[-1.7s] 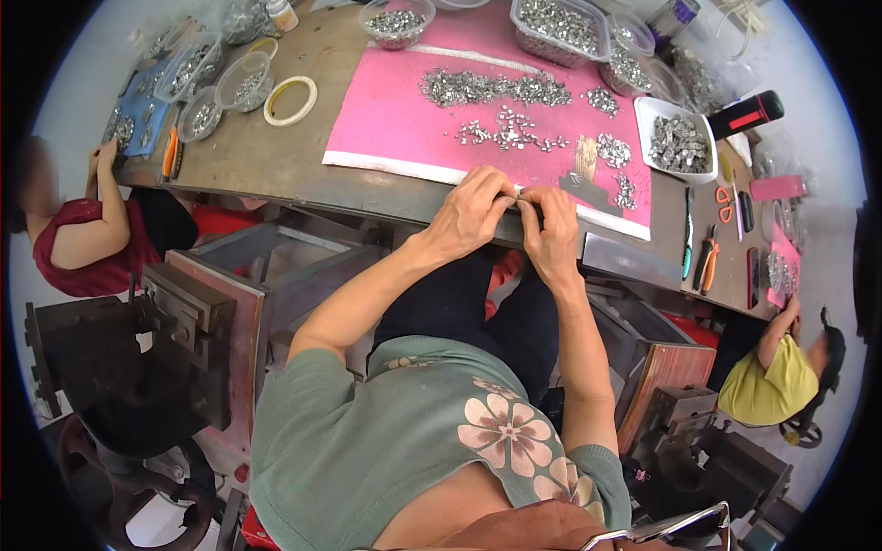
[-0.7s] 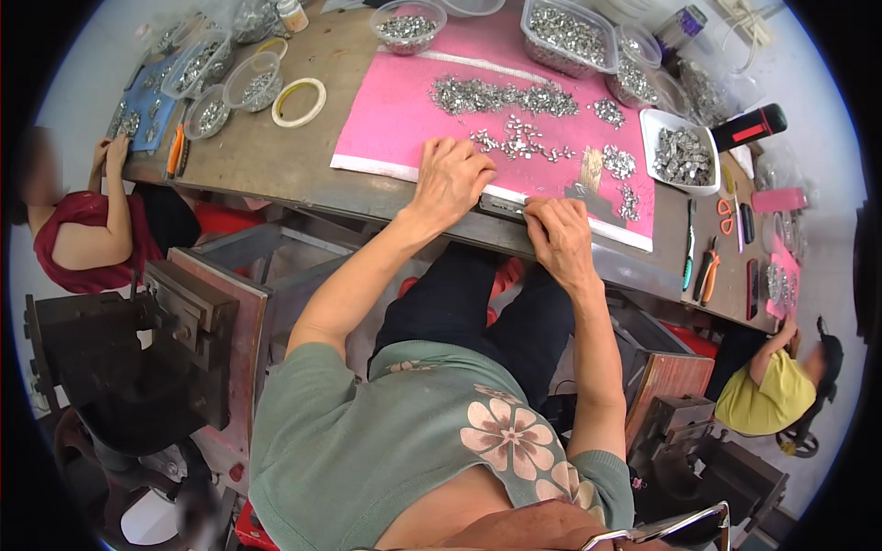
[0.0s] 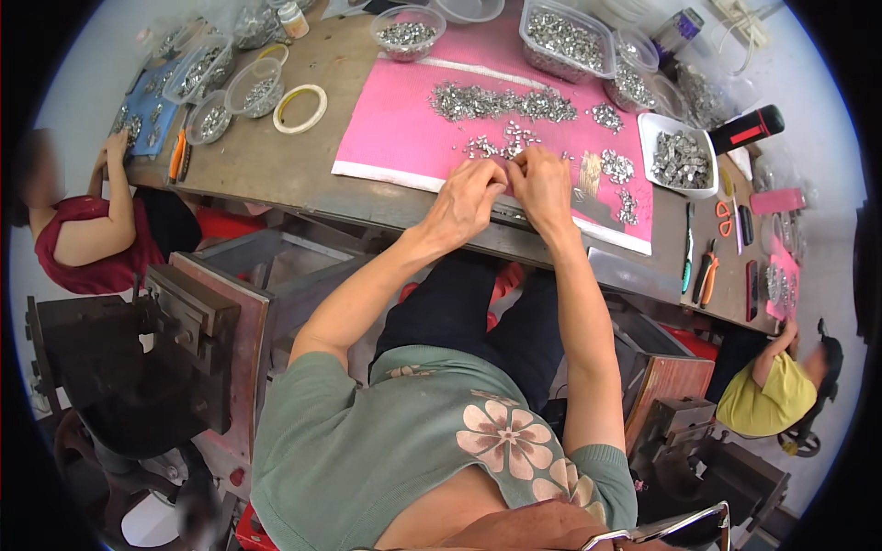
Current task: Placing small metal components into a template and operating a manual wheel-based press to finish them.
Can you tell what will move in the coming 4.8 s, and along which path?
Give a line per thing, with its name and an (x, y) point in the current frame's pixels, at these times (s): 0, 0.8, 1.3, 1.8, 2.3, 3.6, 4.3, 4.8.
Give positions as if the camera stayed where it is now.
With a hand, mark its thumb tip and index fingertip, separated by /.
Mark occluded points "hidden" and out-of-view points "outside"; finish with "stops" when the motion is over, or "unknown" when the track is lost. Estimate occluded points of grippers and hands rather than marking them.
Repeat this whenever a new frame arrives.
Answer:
left hand: (499, 187)/(499, 181) (524, 219)/(524, 215) (514, 220)/(522, 199) (468, 119)/(469, 95) (462, 104)/(464, 98) (500, 170)/(509, 164) (483, 181)/(491, 174) (477, 175)/(479, 168)
right hand: (512, 163)/(522, 164) (534, 186)/(535, 178) (538, 221)/(544, 216) (536, 226)/(538, 221) (495, 117)/(498, 110) (539, 184)/(545, 180) (542, 221)/(546, 216) (542, 223)/(544, 212)

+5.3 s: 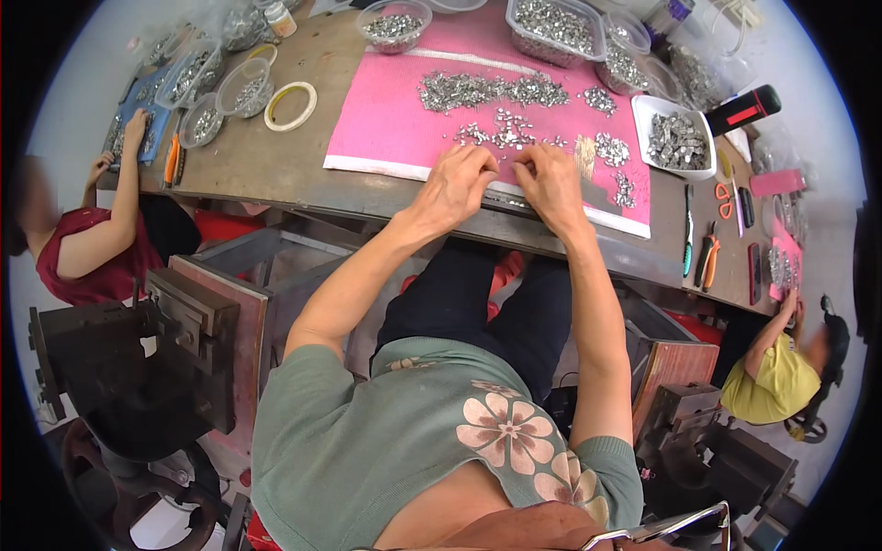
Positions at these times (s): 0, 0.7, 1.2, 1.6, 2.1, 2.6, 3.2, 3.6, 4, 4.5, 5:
dark steel hinged template: (513, 204) (537, 213) (532, 209) (524, 207) (567, 236) (679, 414) (684, 417) (678, 419) (686, 419) (686, 419) (683, 412)
left hand: (492, 174)/(489, 168) (530, 206)/(530, 201) (526, 215)/(533, 197) (507, 217)/(513, 188) (528, 226)/(535, 204) (694, 380)/(703, 383) (669, 427)/(695, 404) (650, 435)/(692, 408) (656, 439)/(695, 413) (657, 439)/(695, 413) (704, 400)/(720, 395)
right hand: (515, 166)/(521, 162) (548, 212)/(551, 207) (549, 211)/(550, 206) (551, 219)/(547, 206) (599, 281)/(620, 255) (652, 440)/(661, 453) outside outside outside outside unknown

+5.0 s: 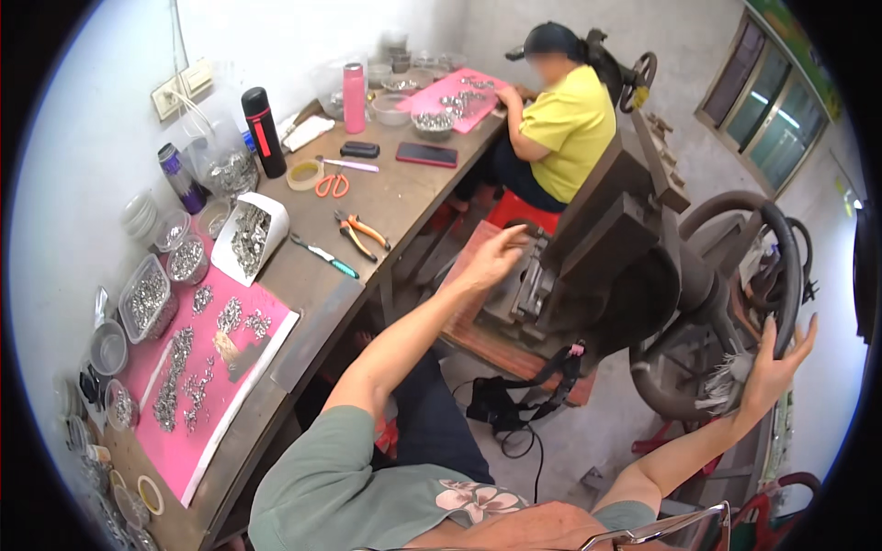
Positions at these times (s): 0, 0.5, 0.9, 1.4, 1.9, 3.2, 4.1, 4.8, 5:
dark steel hinged template: (531, 287) (534, 276) (479, 309) (299, 368) (258, 399) (248, 401) stops
large dark press handwheel: (719, 303) (721, 309) (537, 443) stops
flat gray notched metal plate: (247, 358) (247, 358) (247, 358) (247, 358) (247, 358) (247, 358) (211, 384) (195, 387) (195, 387)
left hand: (524, 258)/(531, 232) (533, 298)/(535, 267) (468, 319)/(462, 302) (301, 380)/(286, 368) (258, 413)/(246, 404) (225, 466)/(233, 454) unknown
right hand: (778, 322)/(810, 315) (802, 292)/(820, 274) (460, 528)/(442, 526) (294, 522)/(267, 511) (281, 380)/(267, 365) (277, 377)/(262, 361) (245, 341)/(240, 340) (254, 313)/(253, 308) (253, 313)/(255, 307)

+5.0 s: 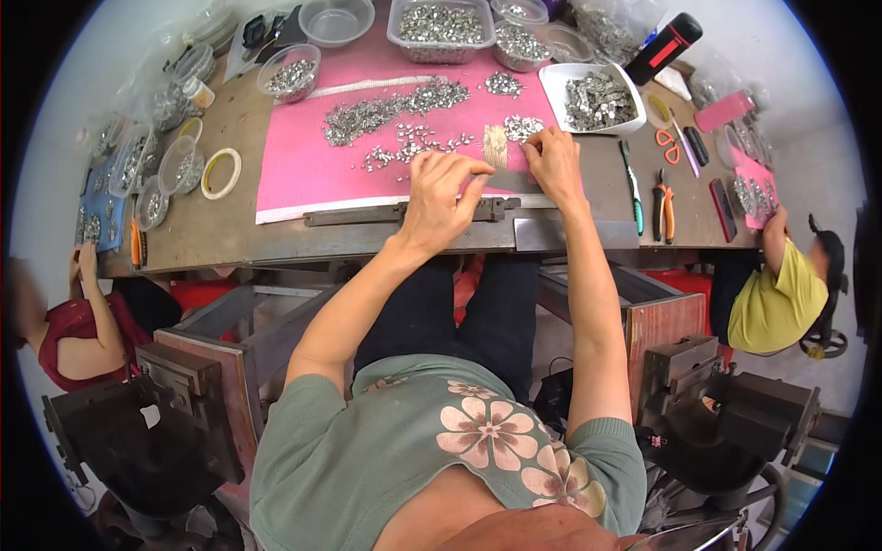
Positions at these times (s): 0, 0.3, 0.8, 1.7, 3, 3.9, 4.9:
dark steel hinged template: (455, 211) (455, 211) (455, 211) (455, 211) (461, 210) (433, 212) (466, 209)
left hand: (482, 181)/(487, 174) (482, 186)/(486, 180) (527, 156)/(526, 151) (514, 163)/(512, 160) (474, 203)/(479, 192) (527, 175)/(531, 167) (454, 178)/(454, 174)
right hand: (523, 146)/(529, 144) (525, 145)/(532, 146) (554, 184)/(561, 188) (557, 193)/(560, 189) (494, 212)/(492, 201) (551, 189)/(549, 178) (519, 195)/(523, 190)

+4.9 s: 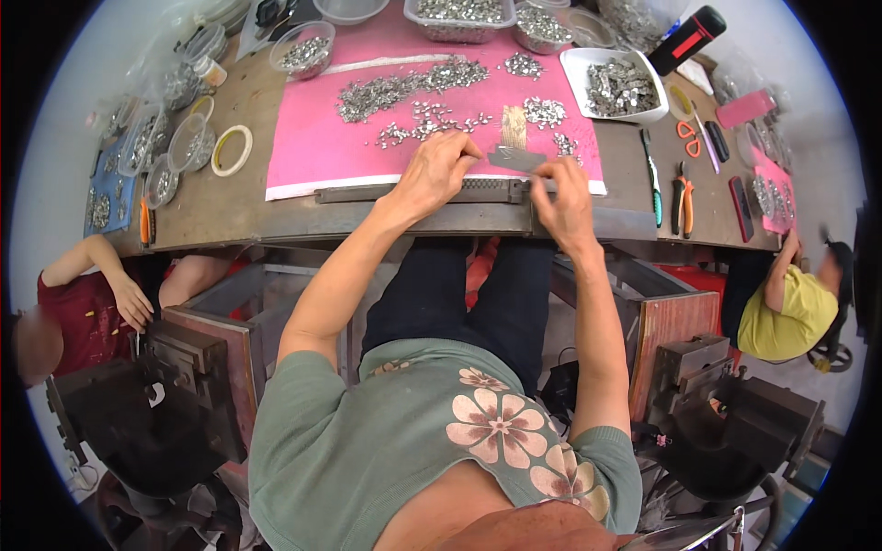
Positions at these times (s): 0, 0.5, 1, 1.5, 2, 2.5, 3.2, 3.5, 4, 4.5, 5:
dark steel hinged template: (482, 190) (470, 192) (490, 192) (477, 194) (422, 196) stops
left hand: (471, 158)/(471, 154) (463, 166)/(464, 161) (483, 188)/(481, 182) (472, 181)/(470, 159) (412, 183)/(402, 156) (391, 155)/(387, 151) (394, 155)/(392, 149) (420, 160)/(417, 157) (451, 191)/(450, 185) (383, 149)/(380, 145) (388, 149)/(385, 145)
right hand: (537, 178)/(542, 173) (506, 189)/(505, 182) (526, 182)/(525, 175) (527, 183)/(527, 177) (474, 150)/(469, 144) (444, 136)/(448, 131) (444, 136)/(447, 134) (442, 136)/(447, 133) (445, 136)/(444, 132) (447, 142)/(449, 136) (472, 187)/(471, 179)

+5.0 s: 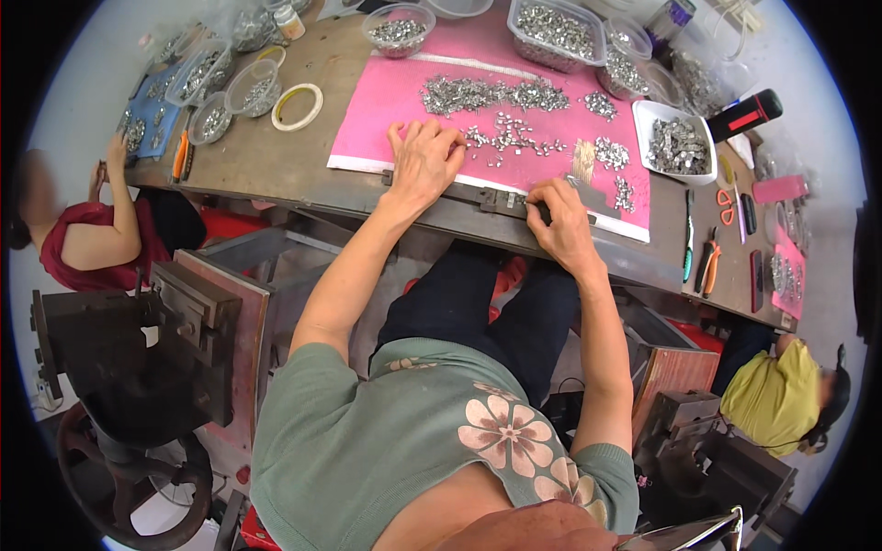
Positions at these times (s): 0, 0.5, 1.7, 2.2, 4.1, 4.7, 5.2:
left hand: (459, 149)/(457, 145) (453, 148)/(449, 143) (453, 149)/(453, 146) (521, 204)/(520, 197) (448, 140)/(444, 137) (458, 150)/(457, 146) (461, 151)/(457, 147)
right hand: (533, 207)/(534, 199) (518, 174)/(515, 168) (515, 153)/(515, 151) (542, 189)/(545, 185) (507, 148)/(506, 144) (510, 151)/(508, 147) (510, 152)/(513, 148)

